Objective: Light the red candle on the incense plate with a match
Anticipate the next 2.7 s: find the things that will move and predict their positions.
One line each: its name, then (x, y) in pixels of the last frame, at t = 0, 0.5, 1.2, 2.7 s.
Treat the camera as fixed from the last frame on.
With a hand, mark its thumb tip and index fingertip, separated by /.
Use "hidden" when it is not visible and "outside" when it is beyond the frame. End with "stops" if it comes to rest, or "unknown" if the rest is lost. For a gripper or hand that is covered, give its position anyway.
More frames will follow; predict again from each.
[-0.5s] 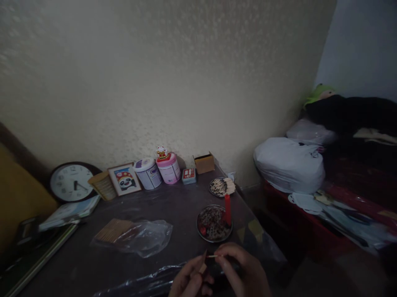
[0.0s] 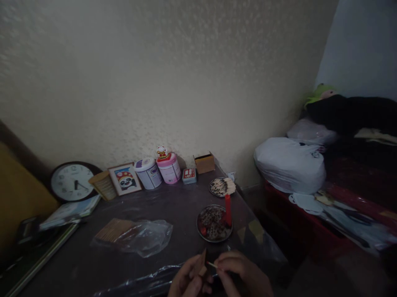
brown cardboard matchbox: hidden hidden (160, 248) (175, 254)
wooden matchstick: (212, 265) (218, 240) (219, 238) (221, 236)
right hand: (223, 269)/(219, 270) (224, 234)/(222, 240) (226, 233)/(222, 236) (227, 231)/(227, 239)

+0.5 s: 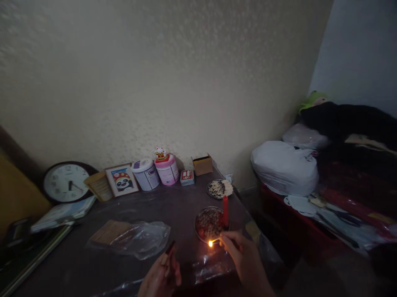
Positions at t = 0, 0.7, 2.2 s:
brown cardboard matchbox: hidden (158, 250) (173, 256)

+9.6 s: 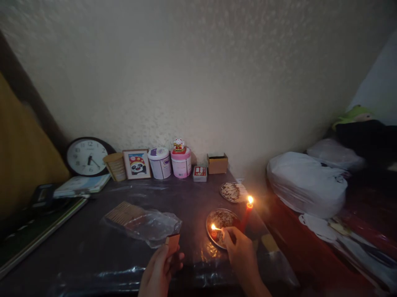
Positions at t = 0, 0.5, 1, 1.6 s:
right hand: (224, 229)/(221, 237) (225, 228)/(223, 238) (264, 229)/(261, 250) (252, 249)/(259, 259)

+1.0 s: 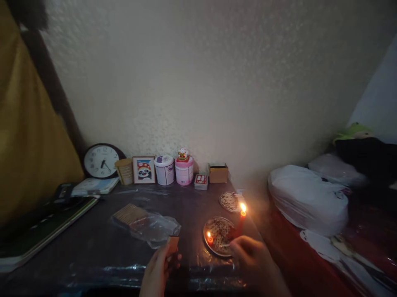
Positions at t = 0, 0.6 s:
right hand: (252, 234)/(249, 253) (241, 252)/(247, 262)

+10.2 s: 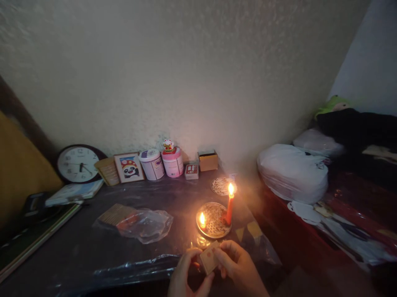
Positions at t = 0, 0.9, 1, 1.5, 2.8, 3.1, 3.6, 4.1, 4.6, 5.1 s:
brown cardboard matchbox: (210, 258) (210, 261) (210, 261) (210, 260) (202, 270) (203, 272) (202, 272) (204, 271) (204, 266) (208, 266)
left hand: (207, 269)/(203, 255) (207, 272)/(206, 260) (208, 272)/(206, 260) (209, 272)/(207, 257) (195, 254)/(195, 242) (198, 254)/(199, 244) (198, 253)/(198, 244) (196, 252)/(198, 244) (203, 262)/(199, 242) (208, 264)/(205, 245)
right hand: (213, 248)/(218, 256) (213, 251)/(217, 260) (213, 251)/(216, 260) (215, 249)/(217, 259) (203, 265)/(201, 269) (204, 268)/(202, 272) (203, 268)/(201, 275) (203, 265)/(202, 274) (206, 260)/(204, 267) (214, 255)/(211, 261)

